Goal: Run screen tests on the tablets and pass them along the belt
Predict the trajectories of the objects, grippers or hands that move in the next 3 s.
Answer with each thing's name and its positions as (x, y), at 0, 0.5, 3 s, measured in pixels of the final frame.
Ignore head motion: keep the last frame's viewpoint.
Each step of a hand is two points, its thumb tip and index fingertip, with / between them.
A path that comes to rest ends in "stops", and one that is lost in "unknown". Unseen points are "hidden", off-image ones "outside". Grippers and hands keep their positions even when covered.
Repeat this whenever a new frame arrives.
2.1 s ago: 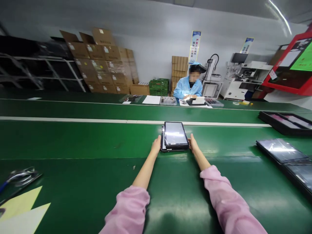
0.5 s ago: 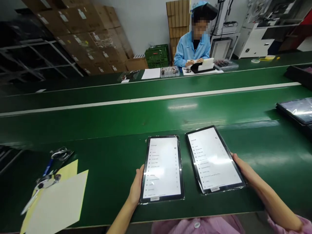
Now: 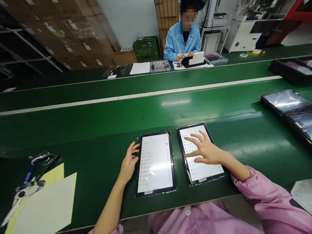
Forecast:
left hand: (138, 155)/(135, 141) (138, 153)/(134, 139) (146, 146)/(140, 140)
right hand: (191, 162)/(186, 157) (207, 148)/(197, 151) unknown

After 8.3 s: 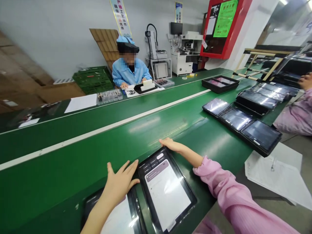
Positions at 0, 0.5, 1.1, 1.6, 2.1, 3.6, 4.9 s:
left hand: (137, 177)/(140, 163) (118, 185)/(123, 177) (116, 186)/(121, 177) (120, 217)/(122, 171) (134, 197)/(134, 174) (130, 186)/(136, 185) outside/(84, 219)
right hand: (155, 143)/(159, 144) (162, 156)/(161, 141) (165, 162)/(166, 142) (168, 173)/(163, 147) (170, 166)/(167, 149) (170, 164)/(169, 156) (153, 200)/(149, 196)

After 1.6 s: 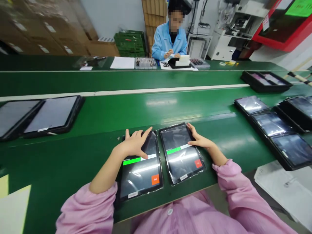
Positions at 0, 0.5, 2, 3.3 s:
left hand: (148, 157)/(152, 127) (159, 149)/(160, 134) (159, 140)/(161, 142) (122, 158)/(123, 147)
right hand: (189, 144)/(188, 123) (192, 140)/(191, 126) (193, 138)/(191, 132) (176, 157)/(172, 153)

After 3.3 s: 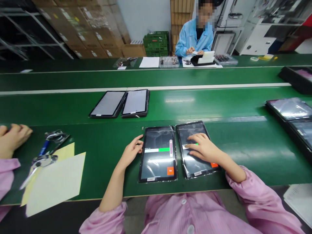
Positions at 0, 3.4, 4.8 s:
black tablet in protective film: (197, 149) (193, 153) (265, 125)
left hand: (142, 144)/(143, 136) (176, 155)/(171, 141) (231, 123)/(225, 116)
right hand: (189, 151)/(185, 147) (217, 146)/(205, 135) (281, 144)/(289, 145)

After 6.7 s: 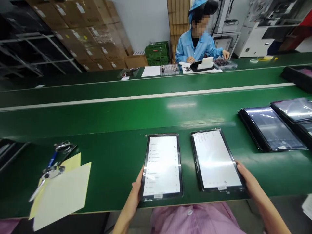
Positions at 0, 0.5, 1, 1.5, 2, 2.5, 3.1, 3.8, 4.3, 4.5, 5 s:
black tablet in protective film: (216, 160) (212, 166) stops
left hand: (134, 180)/(145, 165) (157, 189)/(150, 169) (168, 199)/(149, 182) (162, 206)/(146, 174) (159, 195)/(150, 168) (157, 191)/(148, 173) (184, 153)/(176, 148) (184, 161)/(176, 154) (174, 151)/(170, 153) (166, 146)/(166, 148) (158, 136)/(167, 137)
right hand: (235, 162)/(227, 160) (208, 146)/(206, 137) (227, 160)/(219, 148) (209, 185)/(203, 170) (220, 173)/(219, 162) (218, 173)/(216, 158) (226, 135)/(219, 135) (218, 139)/(209, 137) (216, 139)/(209, 142) (227, 135)/(215, 137) (222, 135)/(213, 140)

